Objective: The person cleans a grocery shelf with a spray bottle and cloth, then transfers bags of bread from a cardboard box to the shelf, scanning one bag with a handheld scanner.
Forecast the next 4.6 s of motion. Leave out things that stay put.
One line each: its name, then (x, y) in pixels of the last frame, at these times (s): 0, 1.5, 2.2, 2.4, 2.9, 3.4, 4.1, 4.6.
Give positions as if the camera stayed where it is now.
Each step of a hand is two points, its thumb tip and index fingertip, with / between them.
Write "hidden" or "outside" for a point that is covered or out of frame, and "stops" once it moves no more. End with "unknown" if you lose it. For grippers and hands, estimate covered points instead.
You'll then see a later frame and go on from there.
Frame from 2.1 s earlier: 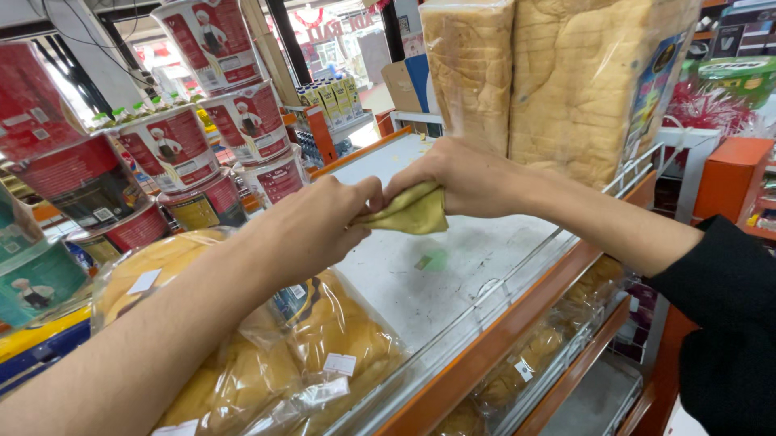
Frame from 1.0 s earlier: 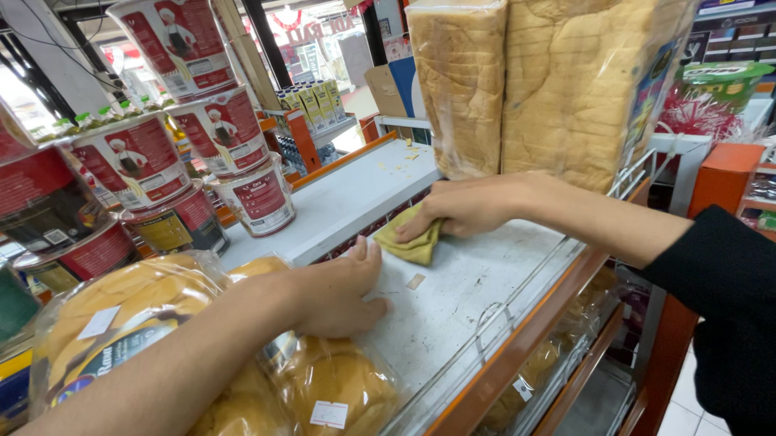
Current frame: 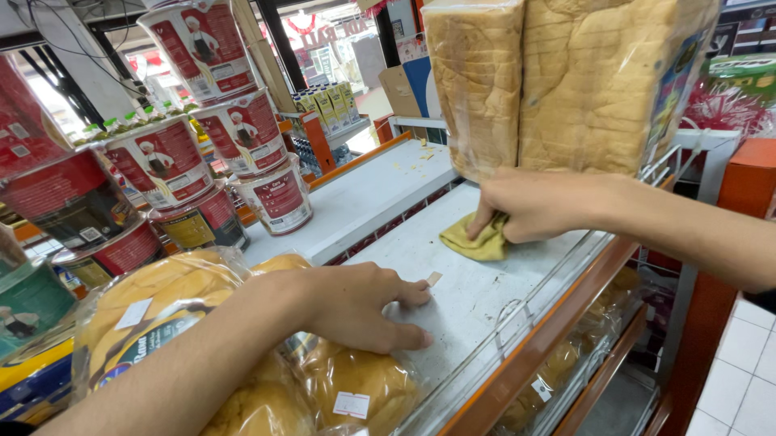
yellow-green cleaning cloth: (477, 239) (413, 237) (422, 223) (423, 208) (435, 225) (398, 248) (425, 332) (508, 272)
left hand: (430, 345)/(423, 299) (380, 247)/(378, 203) (388, 243)/(389, 228) (401, 216)/(400, 208) (407, 241)/(413, 234) (383, 250)/(379, 242) (384, 384)/(373, 362) (459, 353)/(498, 327)
right hand: (517, 227)/(466, 234) (437, 240)/(420, 233) (422, 252)/(411, 213) (431, 214)/(427, 198) (449, 230)/(443, 227) (417, 259)/(394, 259) (448, 330)/(416, 350) (547, 258)/(510, 278)

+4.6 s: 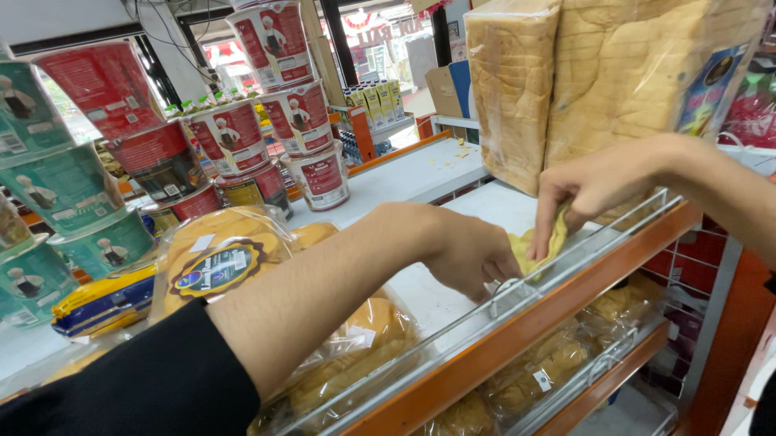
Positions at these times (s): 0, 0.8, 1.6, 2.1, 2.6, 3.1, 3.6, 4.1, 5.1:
yellow-green cleaning cloth: (533, 248) (474, 203) (548, 246) (461, 286) (459, 210) (499, 306) outside outside outside
left hand: (480, 309)/(519, 296) (451, 251)/(476, 201) (515, 280)/(535, 261) (430, 319)/(420, 303) (411, 218)/(421, 201) outside outside outside outside
right hand: (573, 240)/(536, 257) (516, 197)/(473, 204) (580, 246)/(573, 254) (485, 289)/(472, 295) (491, 216)/(456, 203) (607, 390)/(577, 338) outside outside outside

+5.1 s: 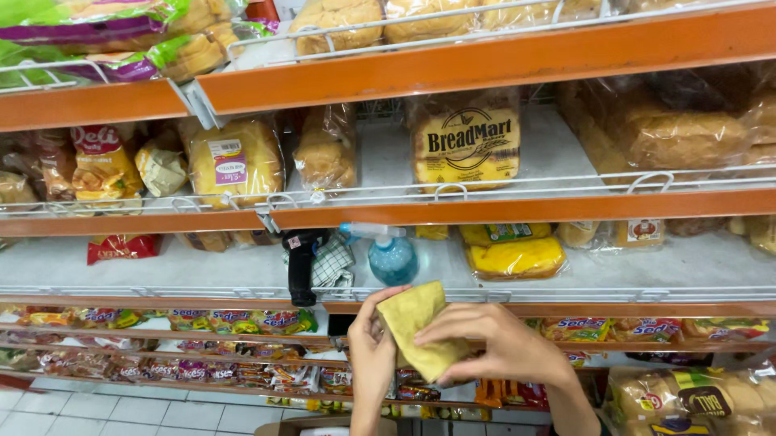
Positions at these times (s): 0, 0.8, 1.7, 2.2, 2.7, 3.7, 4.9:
yellow-green cleaning cloth: (422, 329) (447, 290) (439, 306) (443, 294) stops
green and white checked cloth: (331, 263) (331, 263) (331, 263) (331, 263) (314, 252) (297, 253) (416, 296)
black handheld scanner: (301, 264) (301, 264) (301, 264) (292, 251) (285, 243) (275, 247) (273, 261)
left hand: (400, 318)/(400, 288) (426, 300)/(417, 278) (389, 304)/(382, 288) (293, 278)/(285, 270) (291, 267)/(279, 250) (288, 267)/(268, 247) (380, 313)/(378, 281)
right hand: (444, 361)/(424, 342) (456, 273)/(461, 257) (411, 310)/(409, 288) (318, 274)/(322, 254) (311, 266)/(316, 240) (288, 279)/(284, 279) (434, 303)/(442, 255)

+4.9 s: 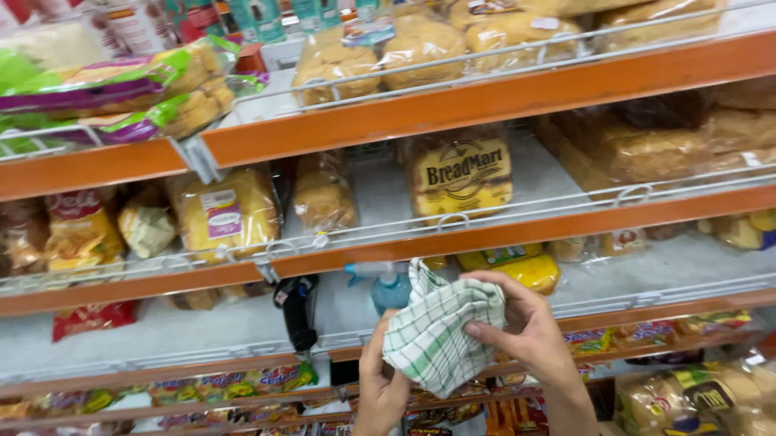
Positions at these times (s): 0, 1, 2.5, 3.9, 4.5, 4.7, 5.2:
green and white checked cloth: (441, 329) (756, 304) (722, 350) outside outside outside outside
left hand: (410, 352)/(404, 318) (658, 324)/(759, 373) (655, 319)/(675, 282) outside outside outside outside
right hand: (470, 333)/(469, 284) (749, 350)/(741, 313) (743, 370)/(730, 361) outside outside outside outside

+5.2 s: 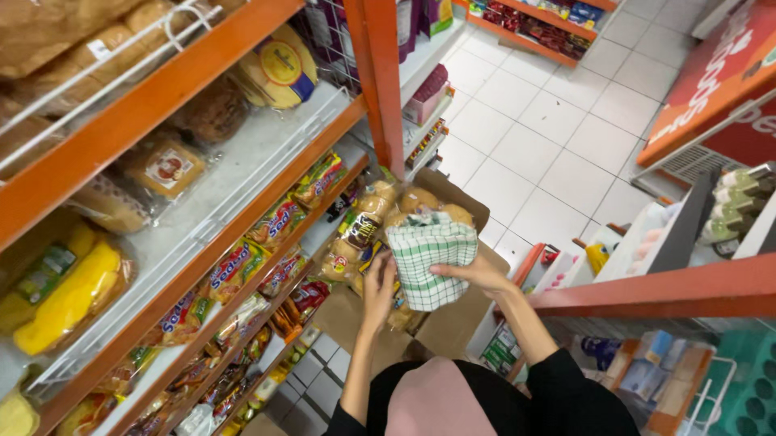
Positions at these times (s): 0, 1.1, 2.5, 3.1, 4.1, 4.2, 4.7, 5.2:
green and white checked cloth: (430, 260) (430, 317) outside hidden outside outside outside outside
left hand: (392, 261)/(396, 252) (409, 308)/(396, 312) unknown
right hand: (434, 273)/(430, 250) (419, 322)/(412, 307) outside unknown

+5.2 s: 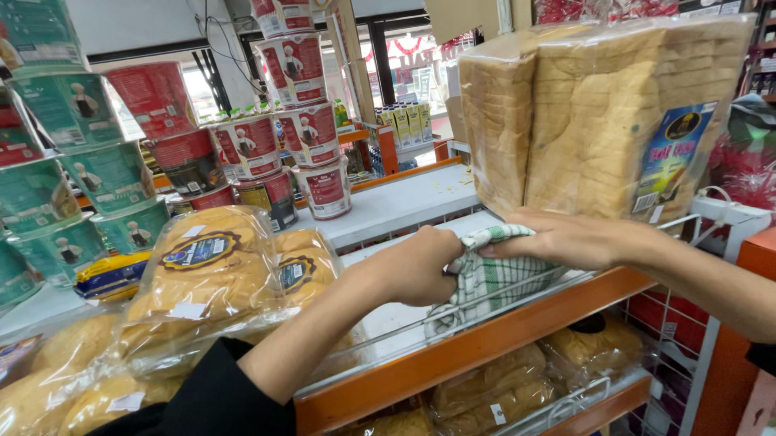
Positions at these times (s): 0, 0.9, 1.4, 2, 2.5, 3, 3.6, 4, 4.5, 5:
green and white checked cloth: (491, 276) (440, 227) (494, 245) (436, 298) (422, 268) (431, 270) (569, 248) outside outside outside
left hand: (448, 284)/(449, 274) (430, 270)/(437, 252) (479, 257)/(491, 235) (399, 294)/(393, 265) (390, 275)/(390, 245) (410, 282)/(386, 254) outside outside outside outside
right hand: (492, 253)/(480, 244) (480, 240)/(454, 221) (538, 253)/(513, 244) (461, 289)/(456, 290) (433, 258)/(432, 255) (451, 264)/(418, 236) (578, 263)/(570, 259) outside outside outside

